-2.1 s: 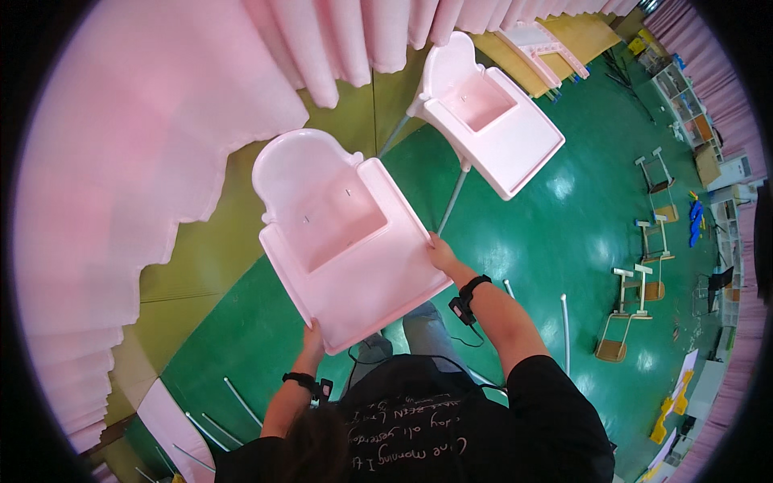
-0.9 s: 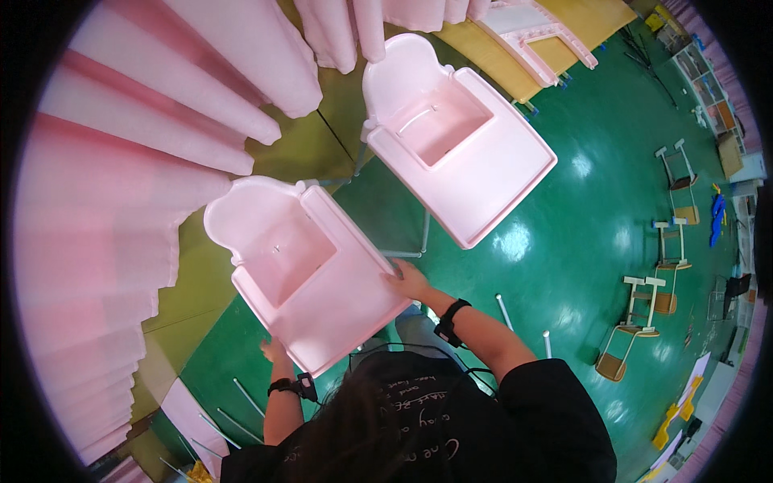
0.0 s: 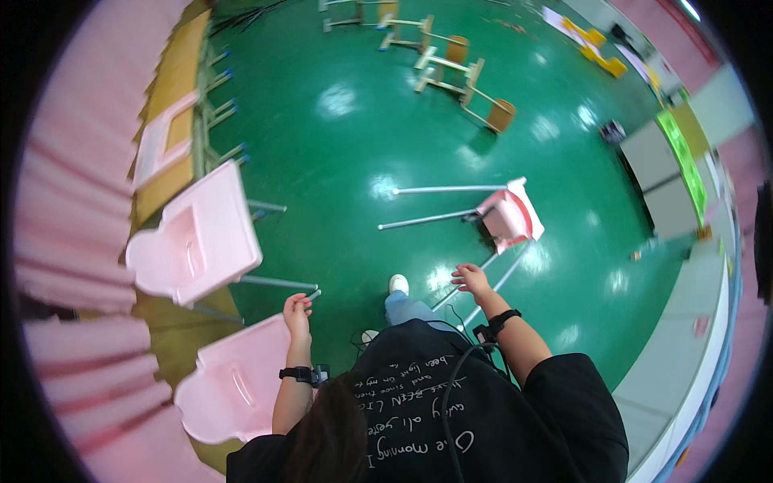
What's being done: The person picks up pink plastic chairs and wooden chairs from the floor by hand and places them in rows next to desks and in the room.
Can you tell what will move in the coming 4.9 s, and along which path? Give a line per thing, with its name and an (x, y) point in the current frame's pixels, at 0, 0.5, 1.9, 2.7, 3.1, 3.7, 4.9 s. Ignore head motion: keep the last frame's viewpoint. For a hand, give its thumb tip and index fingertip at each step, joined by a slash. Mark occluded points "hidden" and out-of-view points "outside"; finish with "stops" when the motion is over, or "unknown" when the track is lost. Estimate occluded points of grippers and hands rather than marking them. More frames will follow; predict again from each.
pink high chair without tray: (507, 217) (507, 217) (507, 217) (499, 219) (478, 234) (486, 235) (534, 320)
left hand: (301, 302)/(303, 297) (397, 262)/(402, 261) (553, 322)/(554, 323) (544, 228)/(542, 230) (517, 224)/(508, 226) (517, 212)/(516, 224) (599, 377)/(601, 368)
right hand: (459, 269)/(455, 268) (521, 305)/(516, 304) (589, 386)/(585, 383) (627, 252)/(623, 252) (621, 236)/(617, 238) (614, 226)/(610, 227) (607, 281)/(597, 279)

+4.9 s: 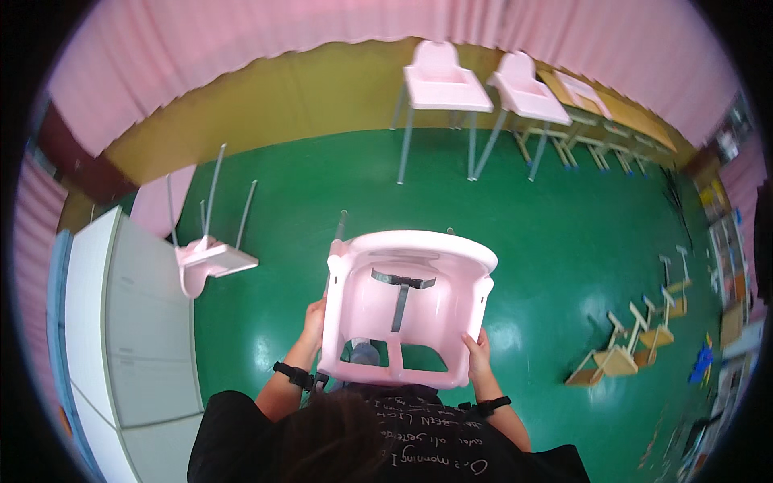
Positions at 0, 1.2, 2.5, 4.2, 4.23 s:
pink high chair without tray: (405, 308) (334, 103) (356, 101) (330, 84) (330, 84)
left hand: (329, 295)/(339, 303) (293, 121)/(300, 122) (329, 96)/(327, 104) (244, 23)/(248, 15) (237, 28)/(240, 20)
right hand: (463, 334)/(467, 326) (372, 106)/(376, 109) (383, 98)/(389, 104) (363, 97)/(377, 94) (358, 98)/(372, 95)

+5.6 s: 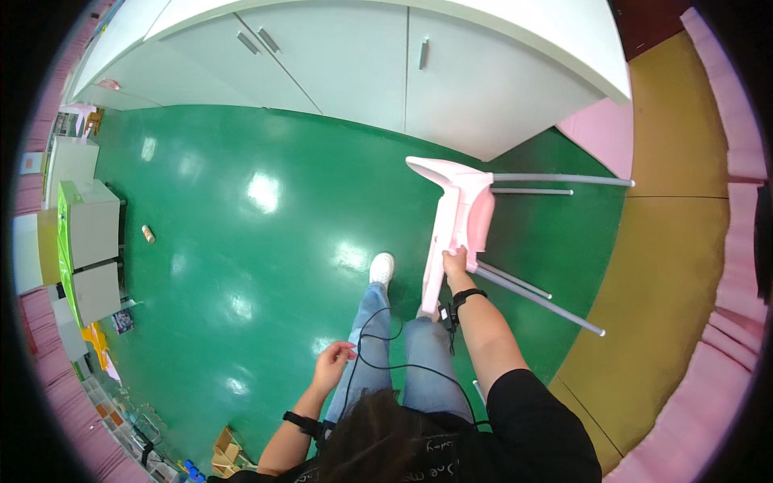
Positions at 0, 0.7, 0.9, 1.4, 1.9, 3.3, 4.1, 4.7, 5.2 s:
pink high chair with tray: (459, 223) (475, 225) (488, 237) (542, 299) (571, 329) (602, 407) (588, 430) (595, 433) (625, 428)
left hand: (349, 348)/(356, 346) (317, 297)/(323, 295) (337, 285)/(343, 284) (420, 274)/(413, 255) (497, 288)/(482, 274) (592, 319)/(579, 308) (590, 352)/(583, 340) (583, 360)/(578, 342) (594, 299)/(591, 295)
right hand: (450, 249)/(466, 244) (471, 241)/(479, 245) (510, 257)/(515, 261) (582, 349)/(577, 345) (575, 368)/(581, 370) (548, 437)/(551, 437) (542, 441)/(545, 439) (530, 440)/(525, 444) (544, 437)/(543, 446)

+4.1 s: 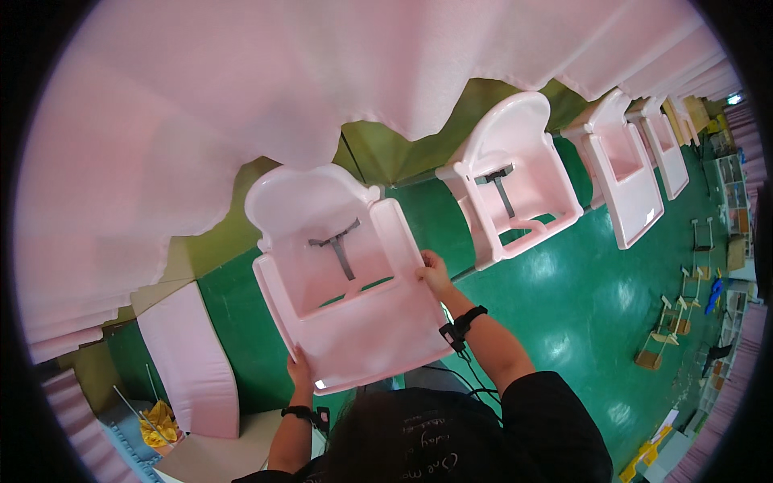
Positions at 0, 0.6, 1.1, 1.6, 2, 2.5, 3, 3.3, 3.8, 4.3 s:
pink high chair with tray: (344, 278) (332, 285) (280, 369) (280, 369) (280, 369) hidden hidden hidden hidden hidden
left hand: (297, 348)/(299, 350) (308, 346)/(305, 348) (283, 430)/(283, 424) outside outside (249, 465)/(248, 462) (224, 450)/(225, 447) (223, 445)/(225, 441) (237, 437)/(238, 434) (248, 428)/(253, 426)
right hand: (416, 272)/(413, 260) (428, 277)/(441, 259) (400, 324)/(414, 305) (276, 403)/(267, 390) (240, 386)/(239, 378) (198, 375)/(201, 373) (169, 385)/(172, 383) (166, 377)/(168, 375) (170, 362)/(173, 360) (182, 370)/(185, 367)

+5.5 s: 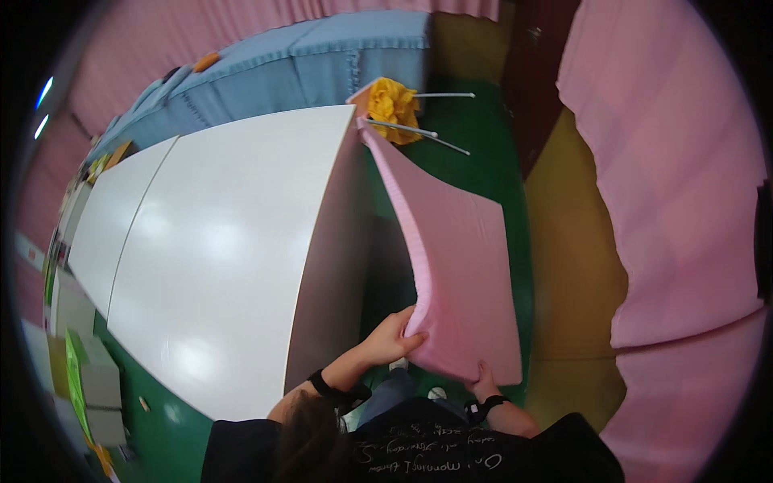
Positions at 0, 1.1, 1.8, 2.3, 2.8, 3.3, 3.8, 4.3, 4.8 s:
pink foam mat: (457, 272) (289, 285) (273, 299) (245, 290) (262, 268) (242, 272) (231, 260) (230, 258) (269, 247)
left hand: (429, 333)/(431, 313) outside outside/(206, 475) (220, 434)/(226, 427) (194, 408)/(200, 404) (157, 365)/(160, 366) (137, 329)/(140, 334) (140, 327)/(137, 330) (141, 342)/(144, 343)
right hand: (483, 360)/(474, 357) (422, 436)/(401, 414) (299, 436)/(312, 409) (357, 409)/(368, 396) (430, 357)/(424, 344) (370, 419)/(390, 409) (328, 433)/(345, 431) (322, 426)/(335, 423) (310, 423)/(323, 422)

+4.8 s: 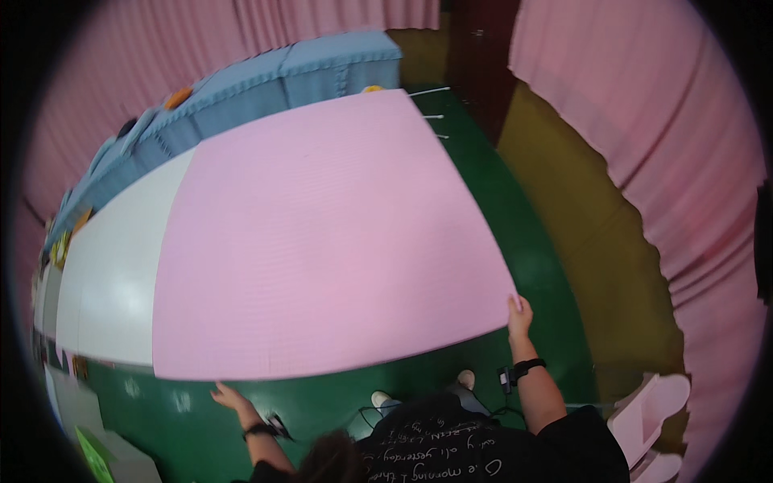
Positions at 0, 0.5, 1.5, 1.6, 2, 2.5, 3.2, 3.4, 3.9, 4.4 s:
pink foam mat: (329, 235) (293, 229) (293, 229) (293, 229) (293, 229) (293, 229) (293, 229) (293, 229) (293, 229) hidden
left hand: (215, 383)/(215, 387) (487, 324)/(488, 323) (533, 179)/(534, 181) (531, 171)/(531, 173) (501, 139)/(500, 141) (443, 112)/(443, 114) (402, 84)/(403, 85) (393, 84)/(394, 85) (371, 105)/(371, 107) (372, 102)/(362, 111)
right hand: (506, 297)/(510, 295) (575, 319)/(571, 315) (595, 224)/(590, 226) (589, 207)/(584, 209) (556, 156)/(553, 158) (486, 111)/(483, 114) (440, 95)/(439, 98) stops

